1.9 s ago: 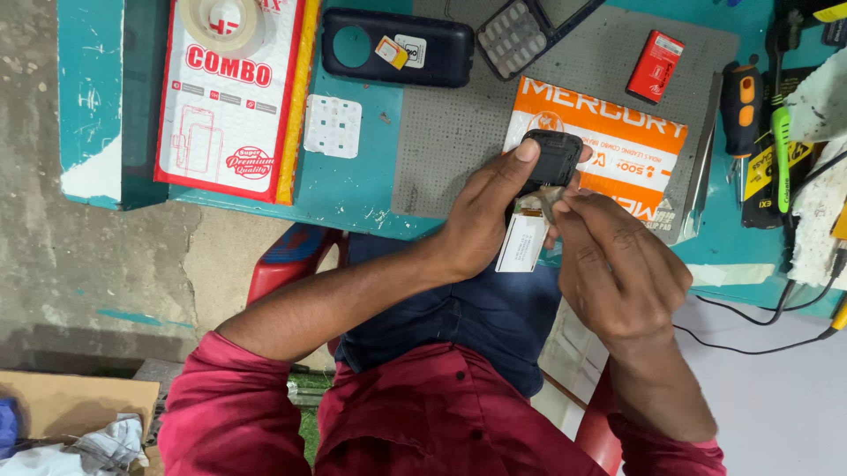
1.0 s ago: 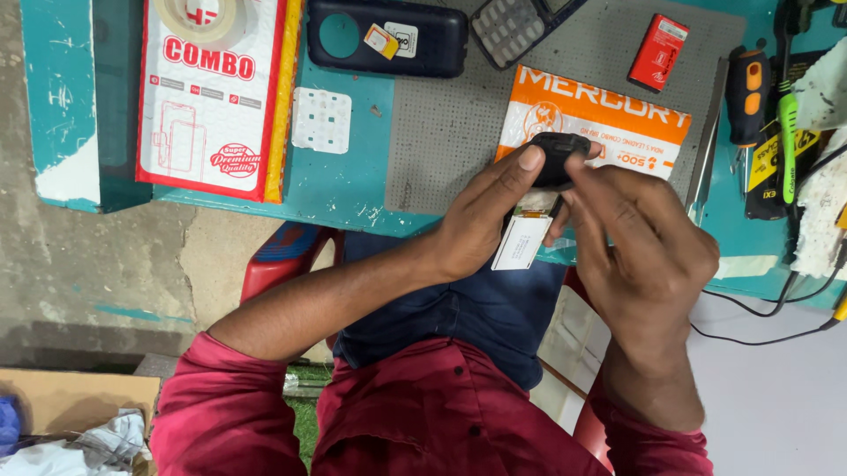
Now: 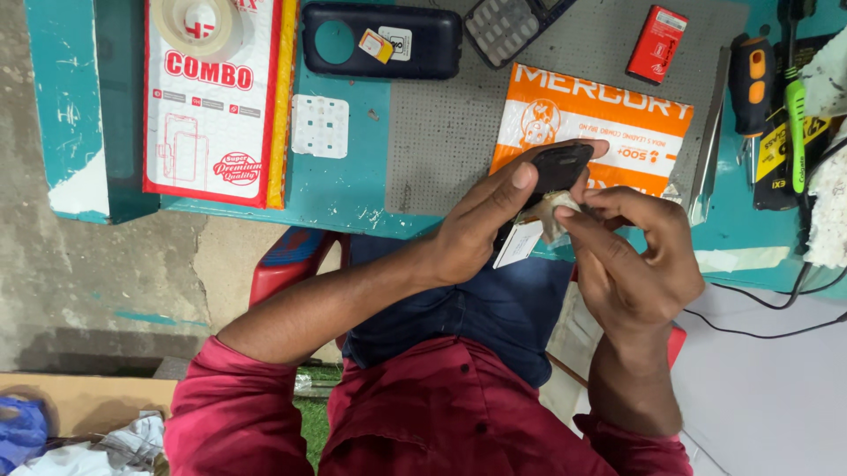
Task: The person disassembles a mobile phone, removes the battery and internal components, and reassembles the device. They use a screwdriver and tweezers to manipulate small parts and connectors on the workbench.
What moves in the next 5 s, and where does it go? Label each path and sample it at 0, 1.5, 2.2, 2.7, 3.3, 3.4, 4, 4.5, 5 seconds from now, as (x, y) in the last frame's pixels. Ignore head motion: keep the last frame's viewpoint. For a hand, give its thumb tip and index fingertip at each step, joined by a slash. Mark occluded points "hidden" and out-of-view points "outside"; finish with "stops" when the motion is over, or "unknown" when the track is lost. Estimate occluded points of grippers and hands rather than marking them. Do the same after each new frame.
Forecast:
opened black phone body with white screen panel: (540, 201) (580, 197) (584, 200) (590, 199) (593, 210) (593, 209) (590, 202) stops
metal tweezers: (707, 145) hidden (643, 347) (703, 335) (667, 334) (682, 336) (663, 339) (688, 333) (689, 321)
left hand: (520, 167)/(584, 158) (549, 242)/(557, 149) (546, 253)/(548, 155) (550, 260)/(549, 166) (549, 270)/(555, 177) (550, 268)/(556, 176) (549, 255)/(552, 167) (547, 253)/(546, 167) (539, 253)/(556, 158)
right hand: (563, 211)/(564, 206) (742, 197)/(764, 187) (621, 351)/(635, 339) (620, 312)/(641, 287) (593, 316)/(594, 282) (615, 305)/(640, 281) (630, 330)/(616, 302) (658, 357)/(662, 317) (655, 317)/(655, 302)

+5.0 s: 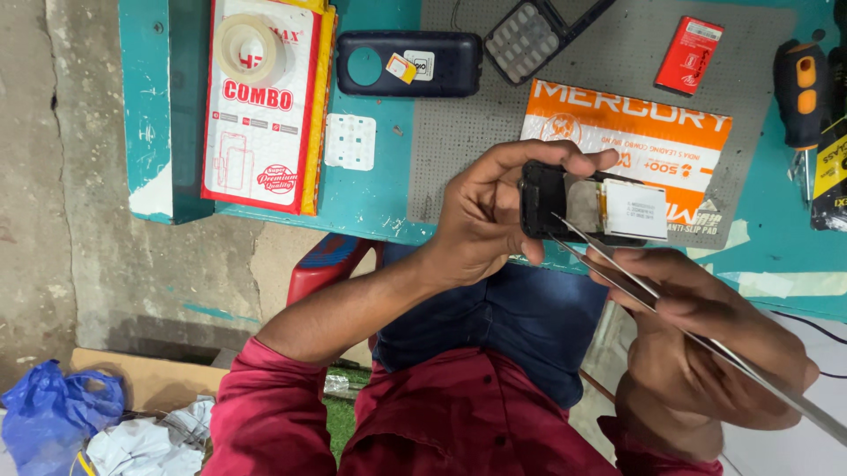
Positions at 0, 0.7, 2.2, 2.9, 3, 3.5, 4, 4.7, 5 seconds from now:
metal tweezers: (688, 328) (669, 343) (613, 332) (631, 336) (635, 334) (674, 331) (612, 336) (627, 338) (603, 334)
left hand: (541, 255)/(555, 166) (543, 247)/(553, 169) (532, 233)/(550, 162) (538, 236)/(554, 164) (539, 236)/(554, 164) (548, 240)/(559, 166) (541, 236)/(551, 162) (537, 239)/(562, 157) (547, 244)/(562, 145)
right hand: (678, 332)/(670, 313) (637, 354)/(657, 315) (587, 314)/(600, 322) (607, 350)/(598, 334) (642, 341)/(647, 312) (663, 321)/(655, 292) (569, 301)/(585, 310) (597, 317)/(635, 331) (575, 312)/(593, 324)

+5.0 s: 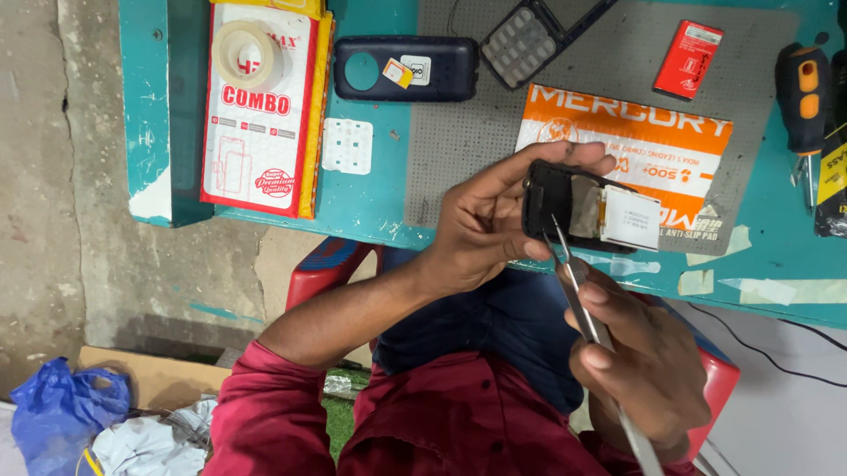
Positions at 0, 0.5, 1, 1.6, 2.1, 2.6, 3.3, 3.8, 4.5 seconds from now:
opened black phone body with white screen panel: (589, 209) (587, 217) (575, 202) (538, 247) (543, 257) (585, 207) (595, 205) (592, 228) (553, 222)
metal tweezers: (598, 344) (583, 353) (568, 347) (742, 279) (735, 316) (806, 308) (664, 296) (634, 304) (776, 288)
left hand: (542, 252)/(556, 152) (537, 249)/(553, 152) (525, 232)/(544, 141) (500, 195)/(573, 169) (521, 199)/(591, 192) (576, 203)/(593, 125) (551, 147)/(627, 104) (548, 163)/(639, 130) (550, 151)/(632, 178)
right hand: (572, 320)/(587, 334) (578, 325)/(589, 345) (537, 326)/(530, 330) (764, 286)/(780, 287) (718, 289)/(767, 281) (775, 291)/(825, 296) (667, 274)/(635, 255) (615, 287)/(604, 262) (719, 248)/(798, 267)

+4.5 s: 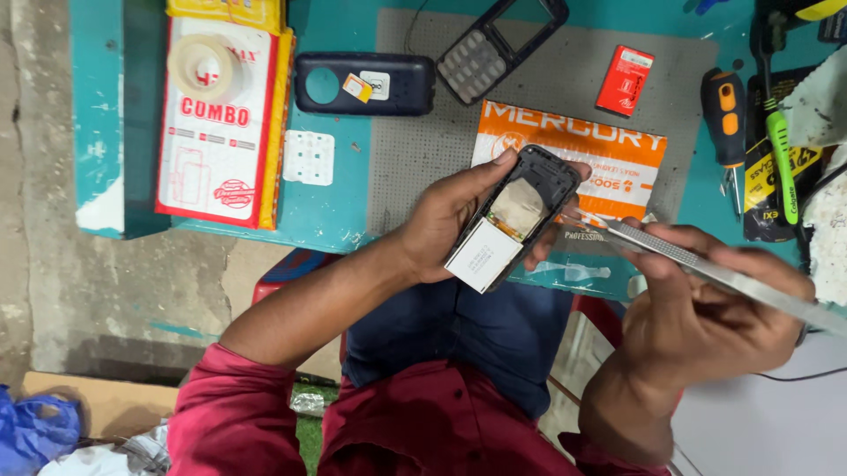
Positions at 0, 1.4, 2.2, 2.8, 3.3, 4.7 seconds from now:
opened black phone body with white screen panel: (512, 217) (514, 213) (513, 210) (523, 213) (520, 208) (530, 209)
metal tweezers: (708, 268) (664, 237) (689, 175) (665, 115) stops
left hand: (507, 150)/(581, 175) (502, 150)/(572, 167) (502, 143)/(572, 166) (517, 161)/(559, 212) (512, 153)/(576, 173) (529, 174)/(578, 176)
right hand: (660, 236)/(725, 250) (651, 236)/(689, 241) (679, 187)/(711, 158) (556, 200)/(575, 164) (558, 206)/(580, 190) (513, 262)/(524, 249)

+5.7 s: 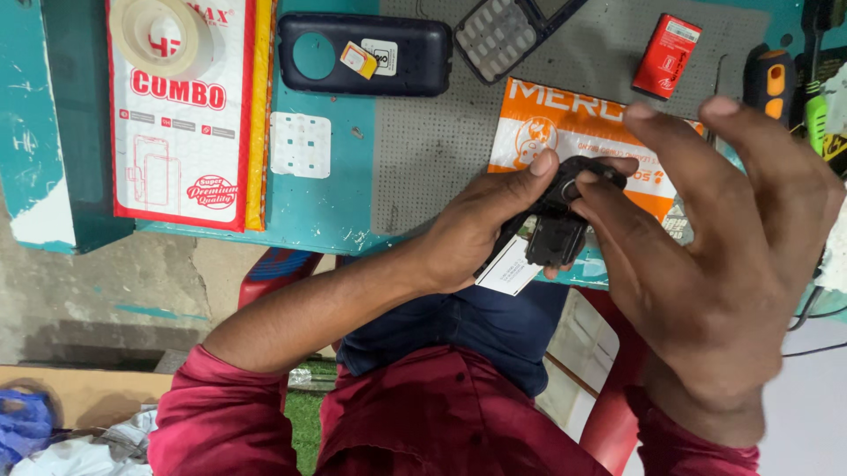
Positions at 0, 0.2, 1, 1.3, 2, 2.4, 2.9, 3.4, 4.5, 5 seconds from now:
opened black phone body with white screen panel: (545, 225) (541, 227) (530, 223) (530, 225) (534, 212) (537, 210) (536, 214) (545, 220) (571, 217) (583, 214)
left hand: (542, 150)/(603, 204) (536, 157)/(592, 203) (528, 154)/(581, 205) (524, 152)/(581, 209) (506, 137)/(598, 155) (517, 141)/(583, 162) (517, 141)/(593, 177) (537, 159)/(605, 183) (560, 203)/(593, 134) (563, 238)/(580, 133)
right hand: (584, 212)/(597, 192) (567, 208)/(582, 189) (560, 215)/(570, 204) (575, 216)/(571, 189) (490, 296)/(559, 231) (533, 258)/(578, 211) (569, 207)/(595, 192) (605, 216)/(628, 208) (572, 309)/(629, 259) (642, 285)/(670, 263)

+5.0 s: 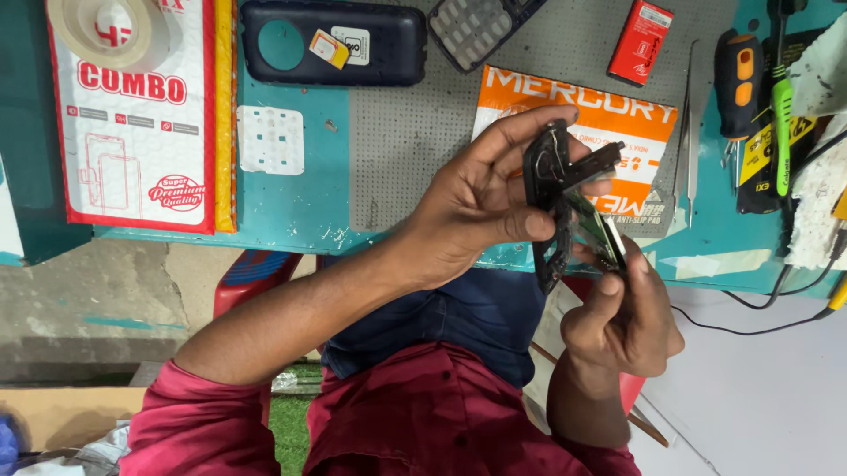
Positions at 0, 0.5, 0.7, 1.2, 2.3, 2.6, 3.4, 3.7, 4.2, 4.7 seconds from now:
opened black phone body with white screen panel: (561, 205) (561, 209) (560, 208) (559, 207) (561, 201) (551, 194) (537, 195) (529, 212) (523, 217) (528, 226)
green and black toothbrush: (782, 106) (782, 106) (782, 106) (782, 106) (782, 106) (782, 106) (782, 106) outside (791, 137) (689, 208)
grey cleaning cloth: (821, 77) (821, 77) (821, 77) (821, 77) (821, 77) (821, 77) outside outside (828, 95) (828, 95)
left hand: (544, 229)/(557, 123) (551, 244)/(553, 124) (554, 241)/(554, 124) (551, 245)/(550, 122) (553, 238)/(567, 120) (554, 219)/(578, 124) (527, 143)/(588, 118) (544, 213)/(593, 139) (539, 227)/(597, 151) (560, 244)/(596, 163)
right hand: (619, 273)/(645, 250) (624, 271)/(649, 244) (633, 266)/(655, 238) (635, 271)/(657, 241) (594, 259)/(619, 264) (573, 251)/(600, 258) outside outside unknown

